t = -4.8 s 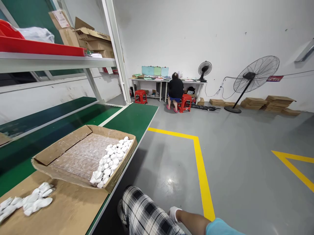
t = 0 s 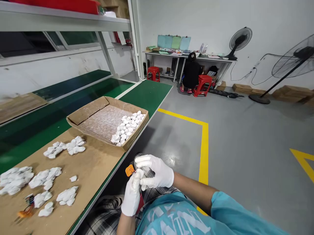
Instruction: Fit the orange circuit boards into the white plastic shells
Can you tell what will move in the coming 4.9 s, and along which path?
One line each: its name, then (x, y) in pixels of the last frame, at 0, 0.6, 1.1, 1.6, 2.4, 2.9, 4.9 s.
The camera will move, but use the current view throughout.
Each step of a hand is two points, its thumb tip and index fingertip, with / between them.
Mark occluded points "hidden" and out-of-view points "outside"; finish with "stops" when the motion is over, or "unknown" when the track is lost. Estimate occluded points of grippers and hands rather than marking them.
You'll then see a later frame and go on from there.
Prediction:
orange circuit board with white shell: (133, 172) (135, 172) (124, 181) (81, 199) (31, 220) (19, 230) hidden
left hand: (140, 172)/(141, 183) (139, 172)/(140, 187) (137, 182)/(140, 190) (72, 210)/(89, 220) (26, 221)/(66, 214) outside/(55, 226) unknown
right hand: (136, 184)/(134, 172) (135, 192)/(136, 183) (124, 191)/(127, 184) outside/(71, 214) (34, 228)/(40, 219) outside/(25, 232) unknown

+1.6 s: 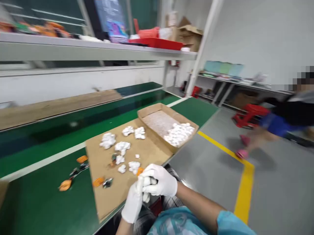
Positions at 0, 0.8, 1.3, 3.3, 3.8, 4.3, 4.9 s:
orange circuit board with white shell: (141, 173) (111, 173) (108, 176) hidden hidden (108, 177) (110, 176)
left hand: (139, 177)/(145, 193) (111, 172)/(126, 181) (107, 179)/(122, 185) unknown
right hand: (135, 197)/(133, 182) (115, 179)/(115, 175) (115, 188)/(109, 180) unknown

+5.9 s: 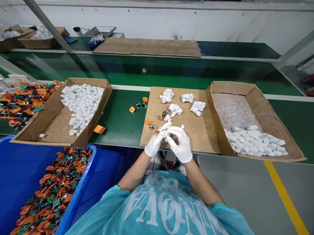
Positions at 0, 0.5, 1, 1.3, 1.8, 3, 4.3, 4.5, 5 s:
orange circuit board with white shell: (158, 131) (157, 132) (162, 131) (163, 130) (161, 130) (171, 69) (167, 76) stops
left hand: (163, 130)/(170, 124) (164, 132)/(171, 126) (165, 129)/(170, 142) (165, 131)/(167, 144) (163, 127)/(172, 142) (163, 131)/(172, 133) (152, 122)/(160, 123) (153, 122)/(160, 123) (147, 122)/(151, 121)
right hand: (167, 136)/(167, 132) (166, 139)/(167, 133) (163, 139)/(164, 135) (166, 136)/(169, 135) (165, 138)/(164, 133) (176, 80)/(174, 77) (199, 117)/(200, 113) (194, 114)/(196, 112) (203, 113)/(200, 110)

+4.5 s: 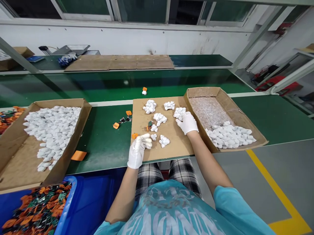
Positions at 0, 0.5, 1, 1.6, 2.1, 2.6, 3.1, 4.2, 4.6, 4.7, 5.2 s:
orange circuit board: (135, 136) (135, 136) (138, 138) (152, 144) (156, 149) (158, 150) (156, 149) (150, 146) (150, 144) (150, 144) (154, 142)
white plastic shell: hidden hidden hidden (159, 141) (159, 144) (159, 144) (157, 143) (160, 145) (158, 150) stops
left hand: (139, 136)/(147, 135) (133, 137)/(138, 135) (141, 145)/(143, 134) (159, 146)/(153, 141) (158, 144)/(155, 143) (157, 147)/(153, 142) (156, 145)/(155, 138) (155, 148)/(162, 148) (152, 145)/(161, 153) (152, 144)/(161, 157) (153, 144)/(156, 166)
right hand: (178, 120)/(180, 117) (185, 118)/(182, 115) (177, 123)/(177, 122) (160, 145)/(157, 143) (161, 144)/(155, 140) (158, 146)/(156, 137) (161, 146)/(154, 140) (159, 148)/(157, 140) (155, 152)/(156, 148) (156, 151)/(156, 147) (156, 156)/(154, 146)

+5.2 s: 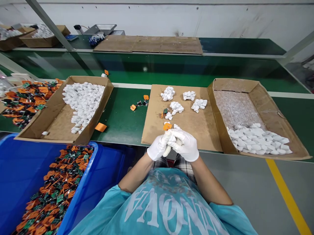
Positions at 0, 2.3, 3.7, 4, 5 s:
orange circuit board: (168, 128) (158, 136) (168, 132) (166, 129) (158, 132)
left hand: (167, 129)/(166, 151) (168, 135)/(172, 131) (168, 136)/(168, 151) (165, 131)/(167, 150) (167, 133)/(177, 134)
right hand: (167, 141)/(167, 132) (172, 139)/(174, 131) (169, 138)/(174, 142) (167, 141)/(167, 139) (177, 137)/(174, 134)

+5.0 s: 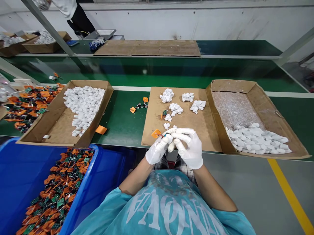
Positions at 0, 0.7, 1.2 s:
orange circuit board: (158, 134) (164, 131) (167, 129)
left hand: (167, 135)/(176, 135) (169, 136)/(167, 149) (168, 130)/(171, 147)
right hand: (176, 138)/(173, 135) (167, 145)/(167, 134) (168, 143)/(169, 135)

